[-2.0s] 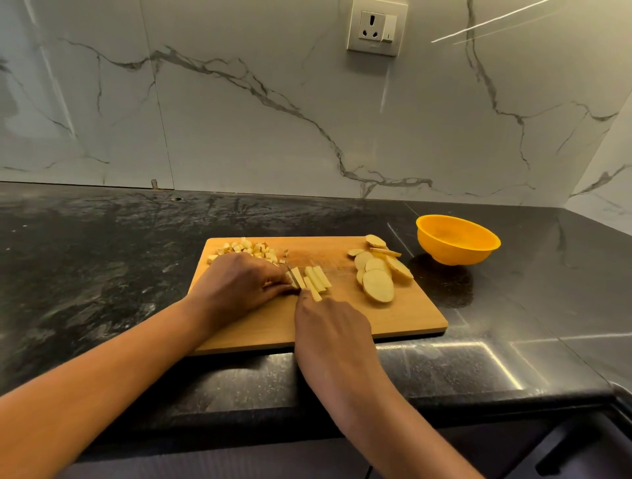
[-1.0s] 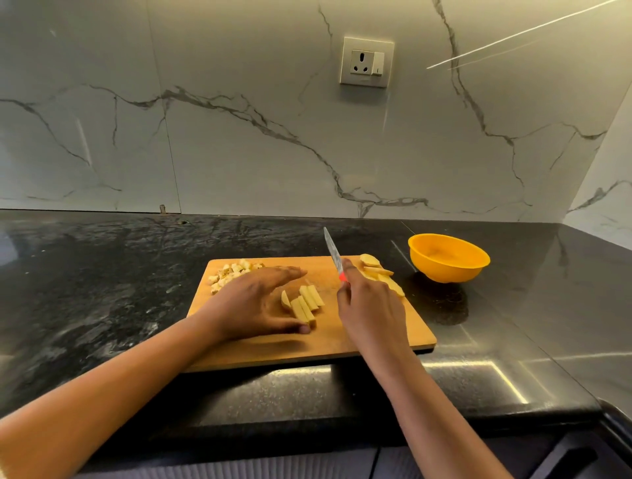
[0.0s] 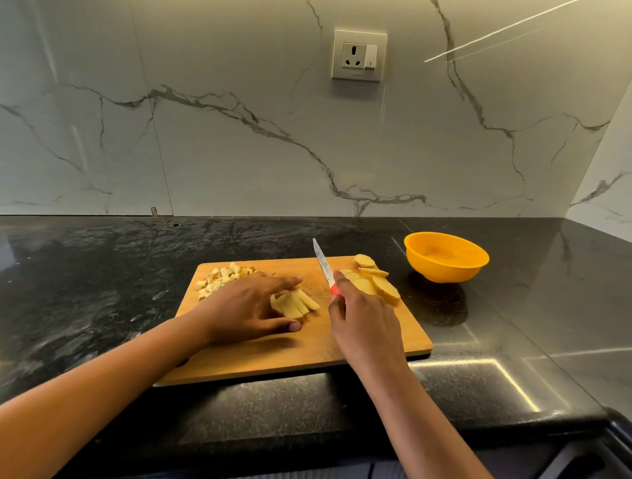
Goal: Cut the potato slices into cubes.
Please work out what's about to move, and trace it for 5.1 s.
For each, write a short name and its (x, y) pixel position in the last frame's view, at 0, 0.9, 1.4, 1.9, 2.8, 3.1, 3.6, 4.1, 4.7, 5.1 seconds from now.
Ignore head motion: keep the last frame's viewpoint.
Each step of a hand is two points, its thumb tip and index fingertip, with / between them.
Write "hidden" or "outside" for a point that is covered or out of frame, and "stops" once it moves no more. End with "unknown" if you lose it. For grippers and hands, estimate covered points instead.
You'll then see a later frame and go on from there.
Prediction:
red-handled knife: (328, 275) (338, 275) (336, 276) (338, 273) (323, 316) (325, 315) (329, 313) (328, 314) (316, 318) (321, 316)
left hand: (301, 324)/(309, 276) (304, 331)/(320, 294) (289, 329)/(312, 277) (284, 315)/(312, 295) (301, 346)/(275, 283) (293, 336)/(277, 274) (306, 310)/(286, 268) (312, 328)/(269, 280) (299, 341)/(275, 294) (297, 334)/(277, 299)
right hand: (330, 284)/(336, 250) (340, 284)/(347, 250) (336, 287)/(344, 251) (339, 284)/(347, 251) (323, 327)/(323, 298) (322, 326)/(327, 291) (328, 316)/(329, 285) (325, 319)/(327, 286) (315, 334)/(320, 292) (323, 321)/(324, 288)

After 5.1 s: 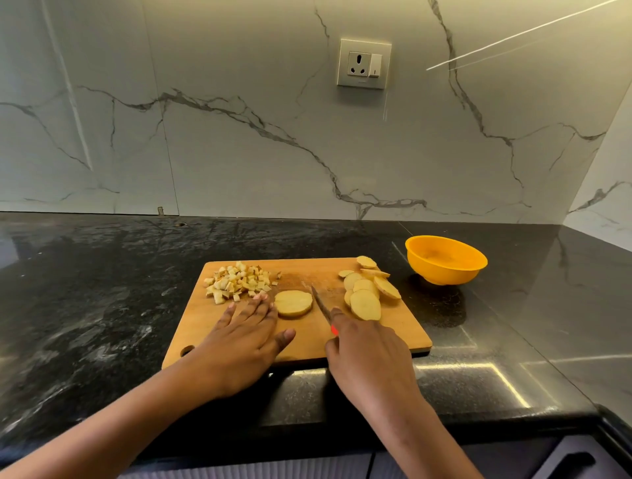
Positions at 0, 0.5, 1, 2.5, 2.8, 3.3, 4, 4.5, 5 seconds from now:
red-handled knife: (326, 313) (330, 314) (326, 310) (315, 308) (309, 302) (319, 316) (303, 302) (309, 315) (306, 309)
left hand: (304, 328)/(283, 296) (300, 311)/(303, 274) (294, 310)/(300, 278) (296, 309)/(304, 287) (294, 309)/(303, 289) (294, 310)/(298, 288) (296, 307)/(293, 279) (295, 306)/(293, 278) (293, 308)/(287, 278)
right hand: (327, 318)/(329, 287) (330, 317)/(332, 285) (327, 314)/(328, 284) (317, 318)/(313, 280) (310, 319)/(305, 296) (321, 328)/(316, 291) (304, 319)/(301, 290) (313, 336)/(308, 296) (305, 317)/(302, 281)

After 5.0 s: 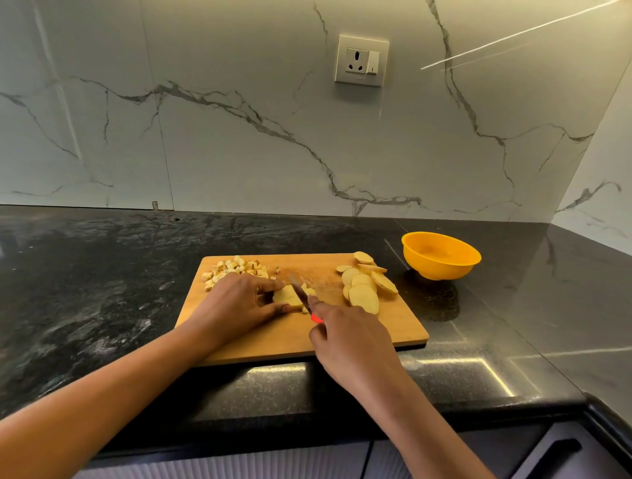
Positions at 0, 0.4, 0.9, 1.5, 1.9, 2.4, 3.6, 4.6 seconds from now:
red-handled knife: (306, 302) (293, 297) (300, 303) (295, 305) (285, 294) (294, 308) (282, 298) (333, 240)
left hand: (293, 301)/(286, 272) (291, 299)/(285, 274) (294, 301)/(288, 271) (285, 302)/(279, 282) (283, 301)/(279, 283) (284, 303)/(281, 281) (282, 301)/(278, 288) (318, 310)/(324, 283)
right hand: (306, 310)/(302, 274) (297, 315)/(291, 302) (305, 324)/(298, 287) (295, 310)/(292, 274) (287, 315)/(284, 299) (294, 317)/(292, 284) (286, 315)/(283, 296) (336, 255)/(340, 222)

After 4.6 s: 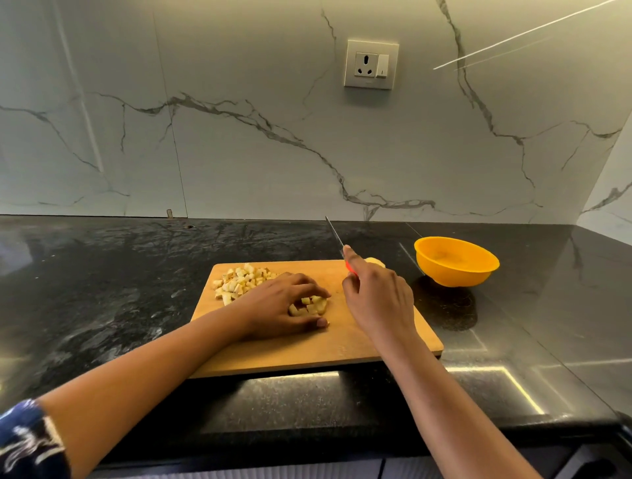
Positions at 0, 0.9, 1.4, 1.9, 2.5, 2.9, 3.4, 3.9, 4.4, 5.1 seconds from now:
red-handled knife: (342, 247) (338, 263) (339, 264) (338, 265) (339, 267) (340, 267) (348, 261) (354, 261) (373, 256) (404, 254)
large potato slice cut into strips: (309, 305) (280, 295) (268, 298) (268, 298) hidden hidden hidden hidden hidden hidden
pile of potato cubes: (241, 281) (241, 281) (241, 281) (241, 281) (259, 291) (260, 286) (250, 283) (241, 280) stops
left hand: (327, 319)/(333, 291) (294, 305)/(311, 278) (271, 262)/(279, 252) (255, 256)/(259, 246) (285, 303)/(296, 281) (282, 275)/(281, 272) (318, 288)/(315, 279) (286, 270)/(288, 267) (285, 247)/(281, 245) (376, 259)/(375, 245)
right hand: (346, 263)/(349, 228) (341, 278)/(344, 244) (343, 276)/(344, 243) (341, 279)/(343, 246) (342, 280)/(344, 248) (344, 279)/(346, 247) (352, 275)/(355, 244) (358, 274)/(363, 243) (378, 269)/(380, 244) (407, 268)/(412, 243)

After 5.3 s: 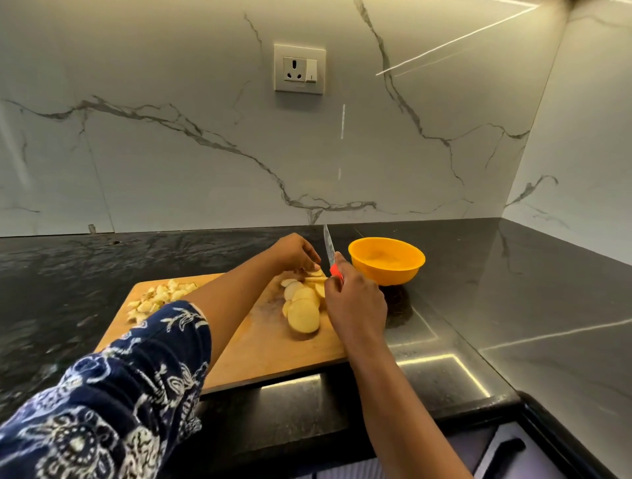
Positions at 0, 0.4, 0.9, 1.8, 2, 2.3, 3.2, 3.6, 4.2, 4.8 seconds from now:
red-handled knife: (332, 257) (326, 259) (266, 281) (260, 309) (253, 321) (246, 318) (247, 331) (239, 322) (240, 334) (233, 322)
small potato slice: (313, 271) (274, 262) (225, 319) (235, 319) (233, 320) stops
left hand: (316, 267)/(318, 263) (268, 259)/(274, 253) (212, 324)/(223, 316) (242, 320)/(245, 291) (220, 335)/(242, 312) (220, 335)/(245, 316) (219, 335)/(245, 316) (219, 334)/(244, 315) (215, 336)/(245, 313) (211, 337)/(240, 318)
right hand: (333, 269)/(338, 242) (325, 271)/(333, 244) (271, 297)/(273, 260) (261, 320)/(260, 285) (255, 325)/(253, 297) (245, 329)/(246, 301) (249, 341)/(244, 307) (238, 332)/(236, 297) (247, 350)/(239, 310) (227, 335)/(230, 301)

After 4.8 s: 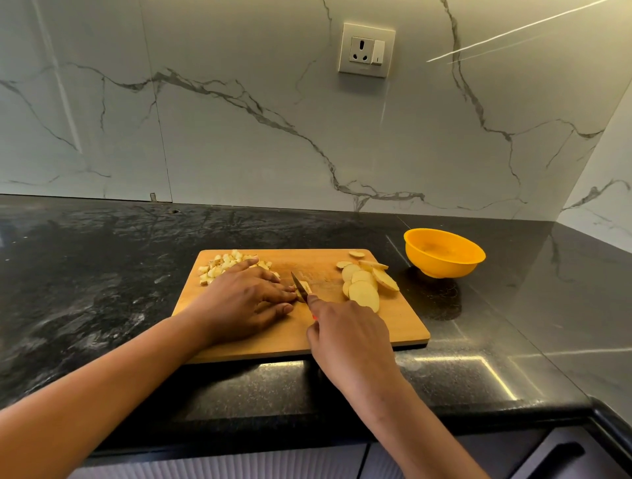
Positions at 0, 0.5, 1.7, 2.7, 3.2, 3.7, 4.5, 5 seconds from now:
red-handled knife: (304, 294) (304, 302) (359, 300) (340, 303) (322, 305) (317, 301) (305, 293) (313, 299)
left hand: (292, 304)/(304, 292) (290, 304)/(304, 293) (306, 275)/(322, 274) (303, 296)/(301, 280) (290, 291)/(295, 271) (290, 293)/(296, 278) (297, 291)/(296, 280) (293, 287)/(291, 271)
right hand: (301, 306)/(301, 275) (314, 320)/(304, 281) (368, 305)/(357, 270) (344, 309)/(338, 273) (325, 313)/(322, 287) (318, 312)/(314, 281) (309, 310)/(304, 291) (314, 308)/(315, 270)

